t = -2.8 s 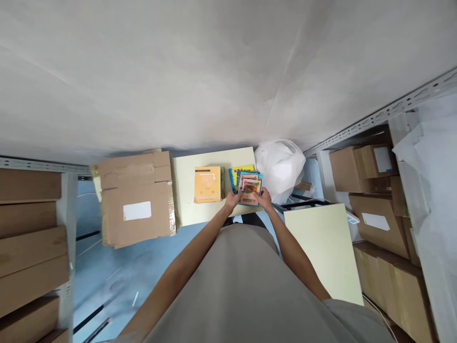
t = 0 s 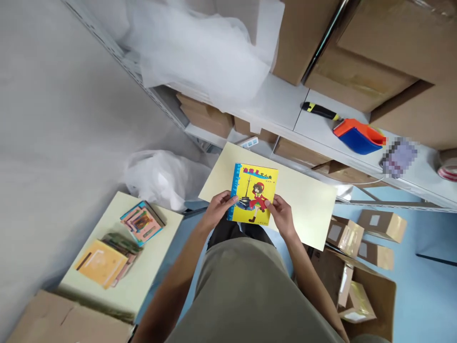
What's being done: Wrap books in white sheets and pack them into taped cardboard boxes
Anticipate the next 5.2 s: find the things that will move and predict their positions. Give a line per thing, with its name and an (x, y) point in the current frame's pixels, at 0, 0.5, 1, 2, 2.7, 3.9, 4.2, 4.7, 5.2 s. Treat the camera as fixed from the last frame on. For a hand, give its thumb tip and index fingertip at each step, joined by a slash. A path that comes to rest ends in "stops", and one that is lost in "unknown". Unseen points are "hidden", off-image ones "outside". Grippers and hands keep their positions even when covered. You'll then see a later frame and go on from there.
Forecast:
yellow book with blue spine: (253, 194) (268, 183) (277, 173) (269, 191) (274, 193) (276, 191) (273, 195) (270, 194) (263, 194)
left hand: (239, 197)/(237, 199) (260, 185)/(253, 187) (278, 188)/(272, 185) (264, 197)/(261, 192) (268, 197)/(261, 185) (262, 206)/(252, 195) (260, 205)/(259, 191) (262, 195)/(256, 197) (251, 192)/(252, 188)
right hand: (266, 201)/(264, 196) (283, 188)/(278, 184) (272, 185)/(272, 181) (285, 195)/(281, 187) (287, 201)/(281, 195) (296, 206)/(295, 188) (302, 206)/(294, 197) (296, 205)/(291, 208) (292, 206)/(278, 200)

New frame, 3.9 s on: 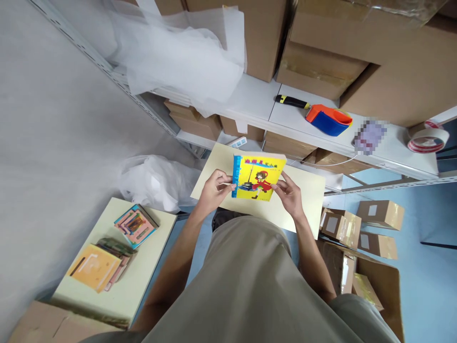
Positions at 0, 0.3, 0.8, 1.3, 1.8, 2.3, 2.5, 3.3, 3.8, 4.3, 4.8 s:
yellow book with blue spine: (258, 177) (256, 181) (252, 180) (247, 181) (255, 180) (241, 182) (235, 177) (223, 170) stops
white foam wrapping sheet: hidden hidden hidden hidden hidden hidden hidden hidden (208, 91) (219, 111) (249, 155)
left hand: (239, 186)/(232, 179) (238, 185)/(239, 176) (239, 176)/(236, 181) (225, 172)/(232, 173) (249, 192)/(256, 187) (222, 179)/(223, 173) (215, 173)/(217, 168) (204, 147)/(208, 146) (193, 102)/(197, 111) (186, 107)/(193, 116) (217, 149)/(216, 149)
right hand: (273, 185)/(274, 171) (278, 184)/(273, 179) (271, 182)/(270, 189) (269, 185)/(260, 184) (249, 189)/(253, 185) (240, 182)/(247, 182) (232, 176)/(239, 176) (220, 151)/(227, 155) (198, 108)/(208, 120) (218, 128)/(228, 136) (260, 173)/(265, 176)

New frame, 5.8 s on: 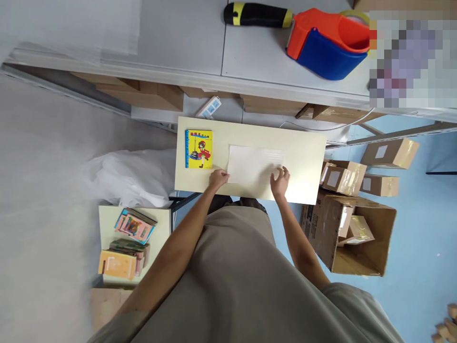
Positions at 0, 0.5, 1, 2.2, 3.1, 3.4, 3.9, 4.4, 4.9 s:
yellow book with blue spine: (199, 149) (199, 149) (199, 149) (221, 161) (265, 165) (265, 165) (266, 166) (267, 163) (265, 166)
white foam wrapping sheet: (255, 166) (256, 166) (263, 168) (263, 168) (244, 160) (244, 164) (254, 163) (264, 160) (262, 164)
left hand: (229, 175)/(228, 175) (241, 184)/(248, 172) (206, 168)/(201, 155) (204, 171)/(209, 170) (244, 173)/(242, 168) (232, 171)/(230, 172) (260, 173)/(255, 173) (274, 177)/(274, 175) (261, 171)/(255, 164)
right hand: (272, 174)/(275, 168) (252, 180)/(257, 169) (222, 179)/(225, 165) (225, 162)/(229, 160) (274, 167)/(275, 164) (276, 169)/(276, 164) (276, 169)/(276, 166) (273, 165)/(276, 169) (274, 169)/(276, 167)

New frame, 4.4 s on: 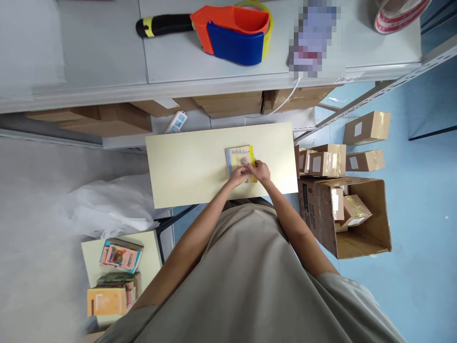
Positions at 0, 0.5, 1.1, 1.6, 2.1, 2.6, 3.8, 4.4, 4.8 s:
yellow book with blue spine: (241, 162) (241, 166) (229, 174) (165, 178) (168, 165) (159, 165) (167, 166) stops
white foam wrapping sheet: (239, 160) (239, 165) (228, 174) (167, 178) (168, 165) (158, 164) (144, 163) stops
brown cardboard box with white label: outside outside outside outside outside outside outside outside (153, 334)
left hand: (251, 174)/(250, 173) (236, 171)/(230, 166) (220, 171)/(219, 175) (146, 177)/(157, 179) (152, 167)/(153, 162) (152, 184)/(151, 179) outside/(131, 341) outside outside
right hand: (246, 162)/(252, 166) (249, 166)/(252, 164) (236, 171)/(237, 173) (166, 174)/(178, 173) (175, 164)/(176, 162) (177, 165)/(178, 161) (136, 312)/(142, 299) (166, 341)/(167, 338) unknown

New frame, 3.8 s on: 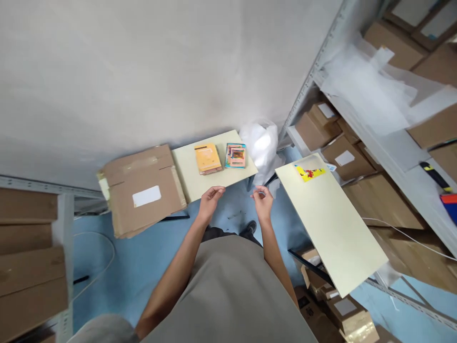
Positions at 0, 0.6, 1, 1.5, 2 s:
brown cardboard box with white label: (144, 191) (144, 191) (148, 192) (155, 178) (232, 193)
left hand: (224, 189)/(223, 189) (131, 216)/(134, 215) (123, 230)/(123, 229) (121, 216)/(126, 216) (139, 175)/(145, 167)
right hand: (255, 189)/(255, 188) (177, 209)/(178, 209) unknown

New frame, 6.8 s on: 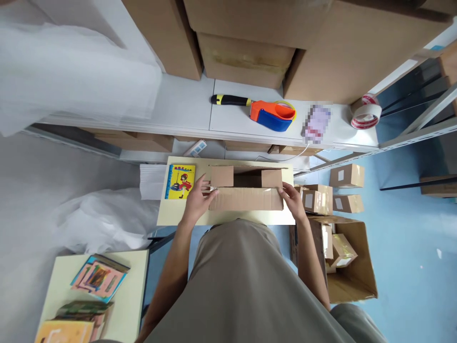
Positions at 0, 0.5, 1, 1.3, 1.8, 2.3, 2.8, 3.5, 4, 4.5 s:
orange and blue tape dispenser: (273, 115) (273, 115) (273, 115) (273, 115) (273, 115) (273, 115) (269, 117) (223, 185) (204, 210) (213, 209)
left hand: (219, 189)/(207, 173) (225, 185)/(221, 171) (222, 187)/(221, 182) (221, 184)/(220, 181) (220, 183)/(219, 181) (236, 148)/(240, 145) (245, 150)/(249, 146) (213, 207)/(214, 202) (182, 200)/(190, 201) (192, 197)/(199, 199)
right hand: (281, 188)/(279, 183) (279, 187)/(282, 177) (276, 184)/(279, 175) (275, 185)/(278, 176) (275, 186)/(277, 178) (276, 138)/(283, 121) (264, 125)/(273, 117) (217, 201)/(226, 190) (211, 222)/(221, 208) (207, 215)/(230, 209)

